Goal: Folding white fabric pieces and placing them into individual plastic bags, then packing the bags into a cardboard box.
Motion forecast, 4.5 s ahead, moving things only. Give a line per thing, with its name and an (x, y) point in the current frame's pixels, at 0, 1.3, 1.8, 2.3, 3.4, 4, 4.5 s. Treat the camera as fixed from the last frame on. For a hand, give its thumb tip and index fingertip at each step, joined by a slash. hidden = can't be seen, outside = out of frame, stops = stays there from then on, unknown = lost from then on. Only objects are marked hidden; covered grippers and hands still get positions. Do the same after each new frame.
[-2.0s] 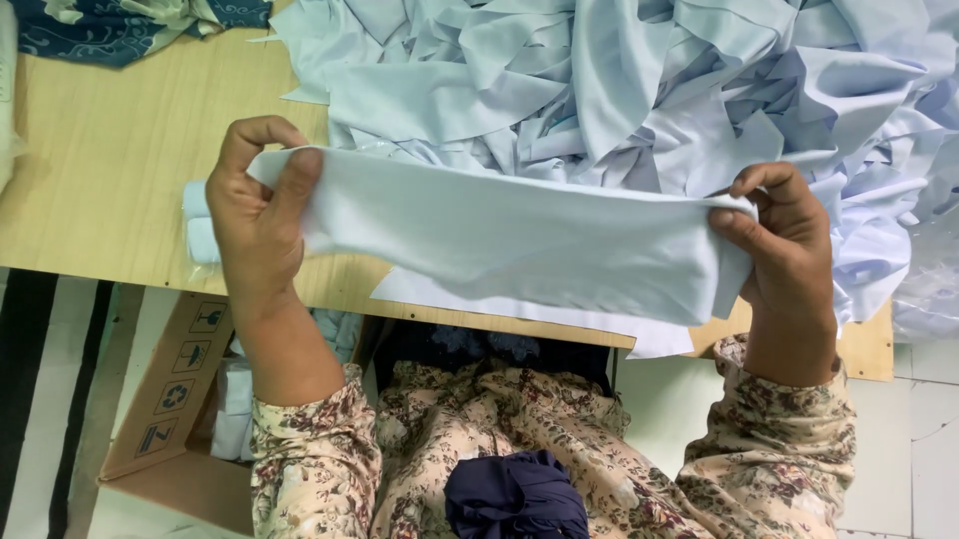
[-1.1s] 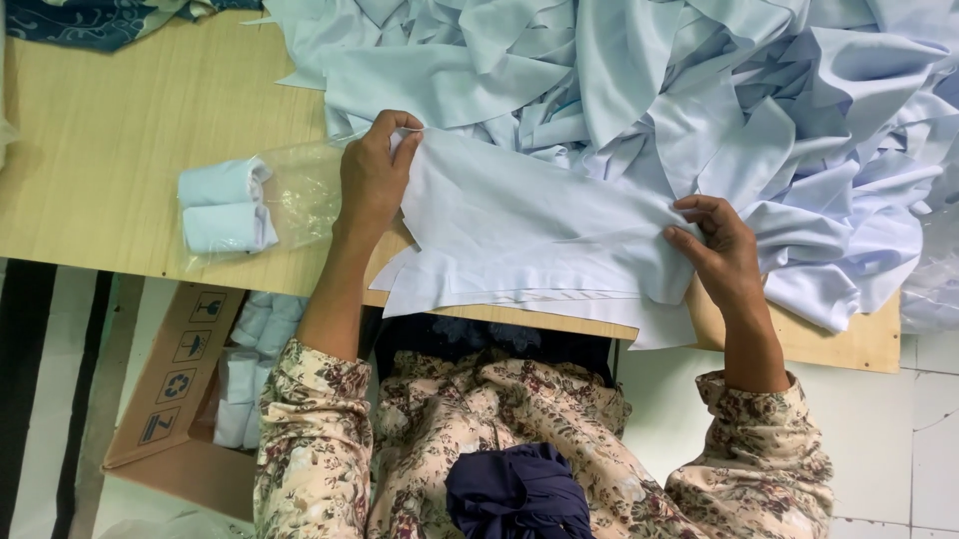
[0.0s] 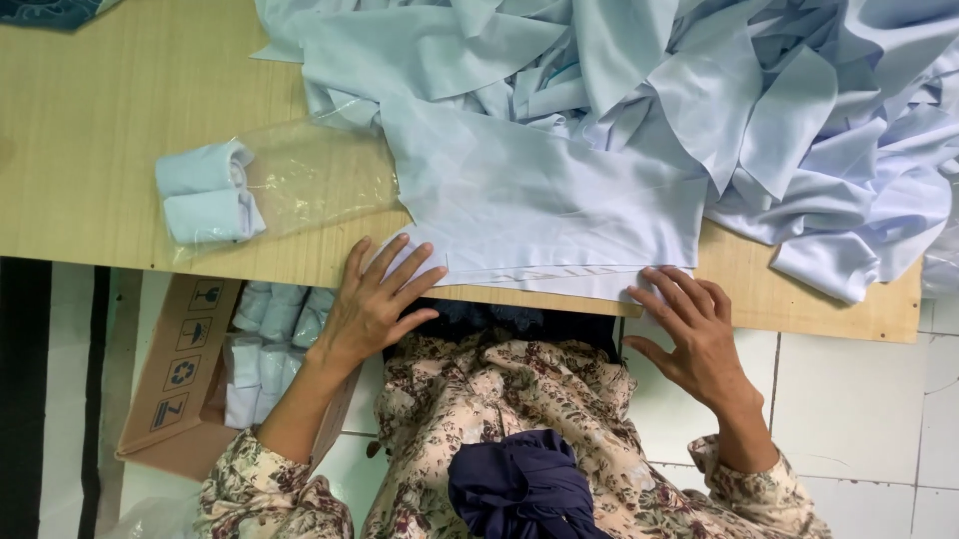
white fabric piece: (547, 202) (554, 245) (541, 241) (536, 248) (544, 264) (531, 267) (532, 266)
left hand: (440, 308)/(444, 267) (399, 263)/(405, 240) (442, 167)/(452, 145) (412, 196)/(417, 175) (397, 270)/(417, 256) (606, 268)/(622, 259) (610, 269)/(629, 263)
right hand: (626, 333)/(622, 289) (703, 251)/(707, 239) (652, 215)/(640, 187) (660, 222)/(657, 216) (660, 280)/(648, 278) (685, 294)/(664, 283) (674, 267)/(703, 256)

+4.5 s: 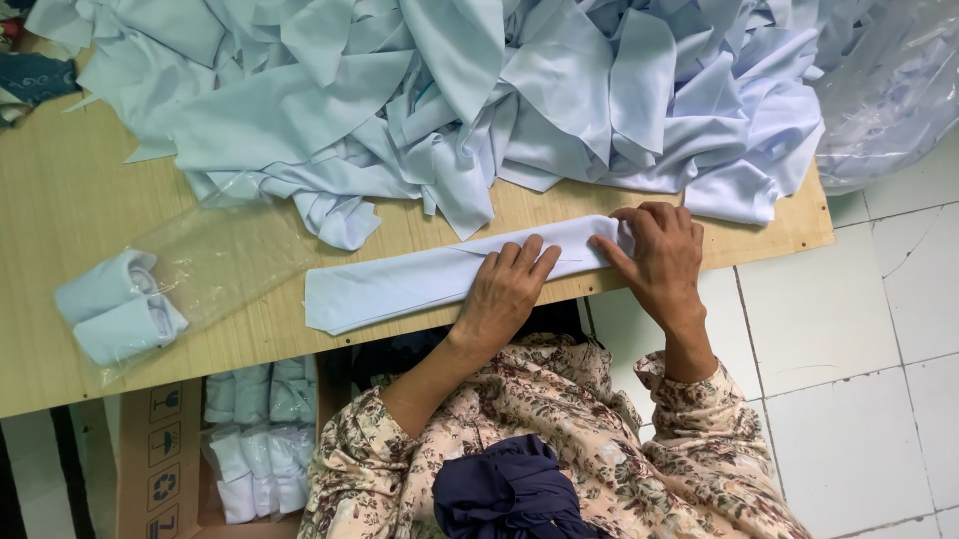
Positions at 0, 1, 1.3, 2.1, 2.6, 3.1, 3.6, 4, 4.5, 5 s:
white fabric piece: (465, 274) (443, 276) (439, 277) (440, 277) (439, 277) (432, 280) (432, 280) (430, 278) (459, 265) (464, 292)
left hand: (536, 256)/(551, 245) (527, 252)/(546, 228) (544, 255)/(541, 236) (532, 246)/(536, 236) (539, 243)/(537, 240) (534, 240)/(529, 230) (519, 239)/(523, 211) (515, 235)/(516, 208) (516, 250)/(524, 232) (538, 261)/(521, 214)
right hand: (596, 235)/(620, 217) (559, 233)/(567, 178) (566, 218)/(564, 171) (542, 268)/(569, 233) (549, 265)/(569, 227) (548, 278)/(560, 256) (547, 283)/(564, 241) (522, 265)/(549, 245) (569, 245)/(587, 239) (569, 242)/(575, 227)

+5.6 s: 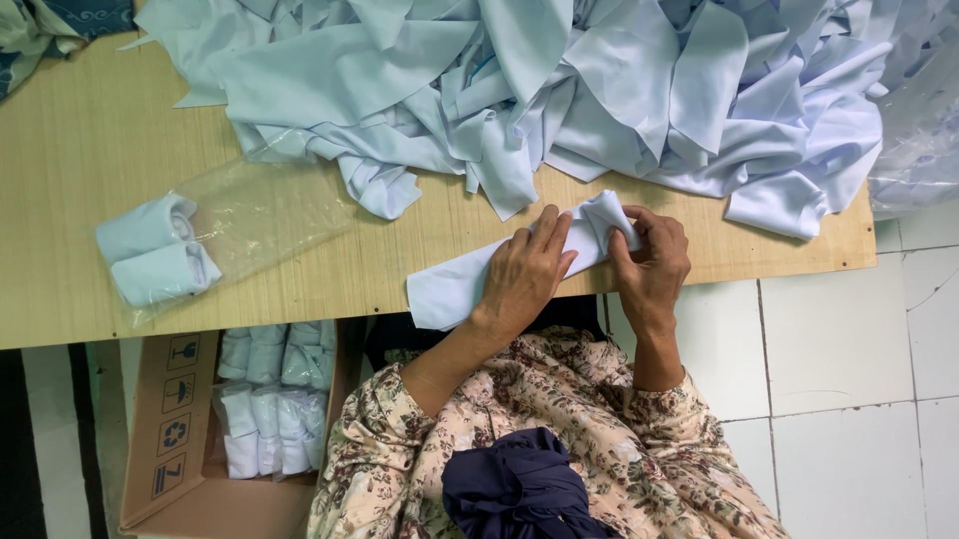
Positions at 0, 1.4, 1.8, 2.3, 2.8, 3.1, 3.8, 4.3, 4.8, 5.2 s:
white fabric piece: (502, 259) (553, 250) (566, 244) (566, 243) (569, 243) (567, 245) (562, 252) (561, 250) (543, 256) (543, 251)
left hand: (572, 247)/(563, 214) (552, 238)/(566, 210) (515, 227)/(535, 214) (512, 305)/(507, 278) (512, 298)/(506, 290) (520, 304)/(509, 301) stops
right hand: (614, 229)/(625, 211) (565, 252)/(595, 228) (602, 225)/(626, 207) (622, 217)/(647, 201) (623, 218)/(649, 201) (624, 216)/(648, 201) (597, 245)/(599, 223) (588, 235)/(621, 196) (566, 252)/(557, 217) (556, 255)/(576, 207)

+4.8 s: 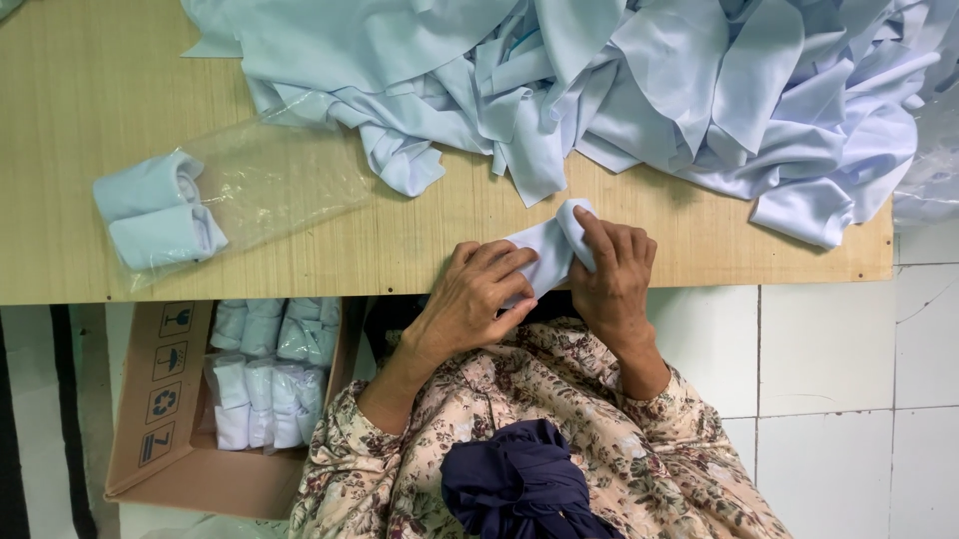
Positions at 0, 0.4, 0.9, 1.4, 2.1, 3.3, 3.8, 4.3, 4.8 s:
white fabric piece: (557, 247) (558, 243) (554, 232) (544, 236) (538, 245) (226, 179) (187, 132) (195, 178) (168, 165)
clear plastic bag with fabric rolls: (229, 195) (229, 195) (229, 195) (229, 195) (229, 195) (229, 195) (174, 176) (134, 197) (149, 188)
left hand: (535, 301)/(525, 292) (533, 299)/(525, 293) (535, 294)/(533, 283) (534, 293)/(534, 279) (515, 253)/(517, 224) (248, 194)/(182, 151) (241, 156)/(231, 150) (177, 178)/(168, 173) (186, 176)/(176, 171)
right hand: (579, 245)/(578, 208) (572, 247)/(598, 200) (568, 225)/(584, 186) (553, 260)/(565, 216) (548, 261)/(563, 210) (311, 136)/(284, 104) (273, 102)/(250, 62) (263, 146)/(238, 117) (249, 159)/(253, 108)

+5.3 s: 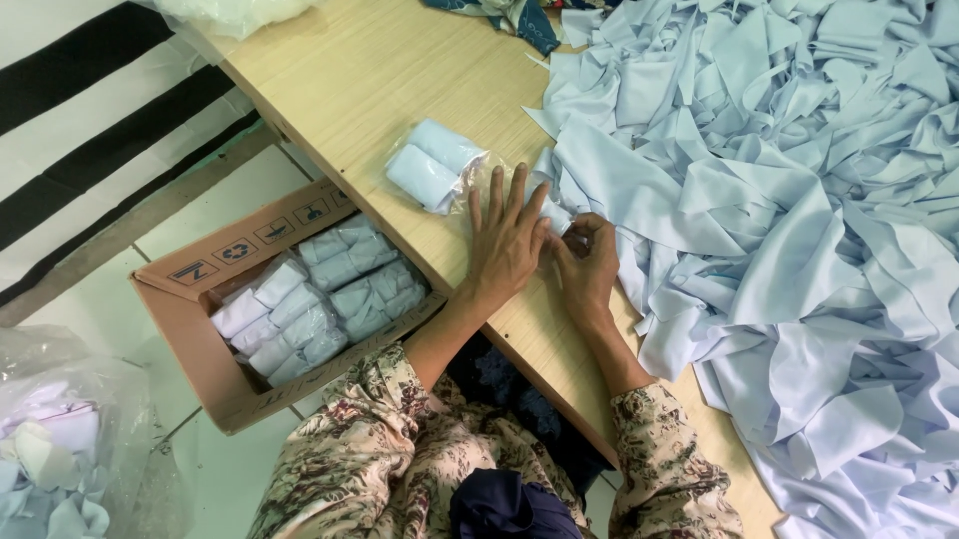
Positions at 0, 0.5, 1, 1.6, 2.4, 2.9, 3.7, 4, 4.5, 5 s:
white fabric piece: (545, 207) (505, 175) (483, 161) (498, 155) (510, 151) stops
clear plastic bag with fabric rolls: (472, 184) (472, 180) (459, 175) (463, 166) (481, 160) stops
tapered white fabric piece: (622, 183) (622, 183) (622, 183) (622, 183) (622, 183) (654, 199) (656, 258) (611, 289) (575, 365) (580, 363)
white fabric piece with dark edge line: hidden hidden hidden hidden (920, 323) (920, 323) (920, 323) (920, 323) (920, 323) (890, 314)
left hand: (547, 215)/(546, 182) (555, 222)/(550, 181) (535, 219)/(534, 169) (539, 226)/(537, 172) (564, 215)/(548, 175) (640, 247)/(662, 212) (617, 164)/(621, 179) (556, 222)/(563, 221) (530, 281)/(524, 275) (546, 289)/(558, 252)
right hand: (551, 236)/(580, 224) (561, 247)/(583, 184) (556, 218)/(551, 170) (552, 211)/(556, 158) (700, 271)/(700, 270) (748, 271)/(746, 264) (769, 311)/(791, 276) (716, 363)/(700, 333) (675, 400)/(659, 377) (786, 318)/(790, 321)

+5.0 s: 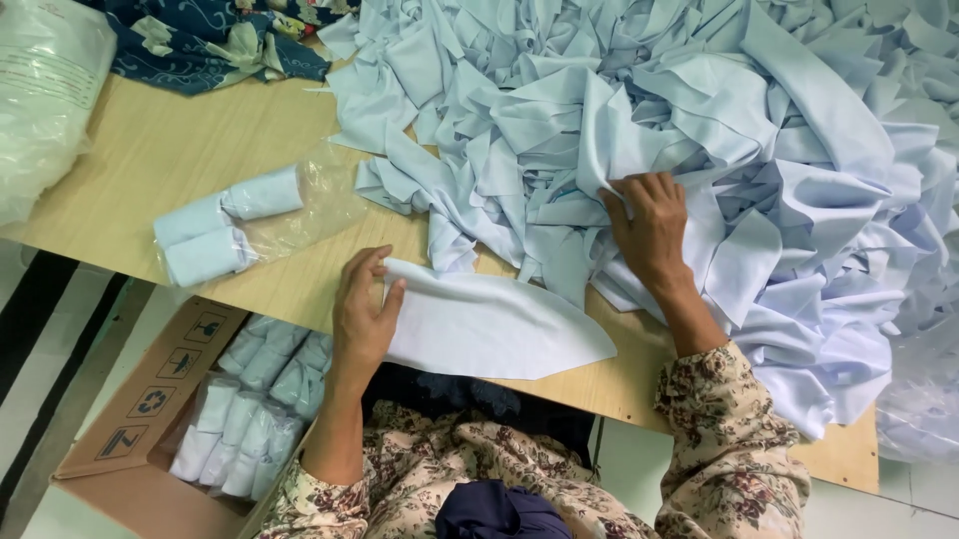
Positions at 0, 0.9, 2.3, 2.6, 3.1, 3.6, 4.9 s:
white fabric piece with dark edge line: (614, 142) (591, 166) (556, 221) (547, 201) (552, 217) (557, 224) (605, 217)
left hand: (401, 282)/(389, 246) (481, 291)/(474, 255) (546, 240)/(545, 224) (464, 194)/(469, 184) (430, 176)/(433, 163) (444, 213)/(446, 208) (474, 223)/(483, 208)
right hand: (602, 187)/(608, 187) (652, 174)/(646, 138) (578, 238)/(581, 198) (636, 205)/(621, 167) (661, 174)/(658, 173) (653, 158)/(647, 182) (750, 187)/(722, 212)

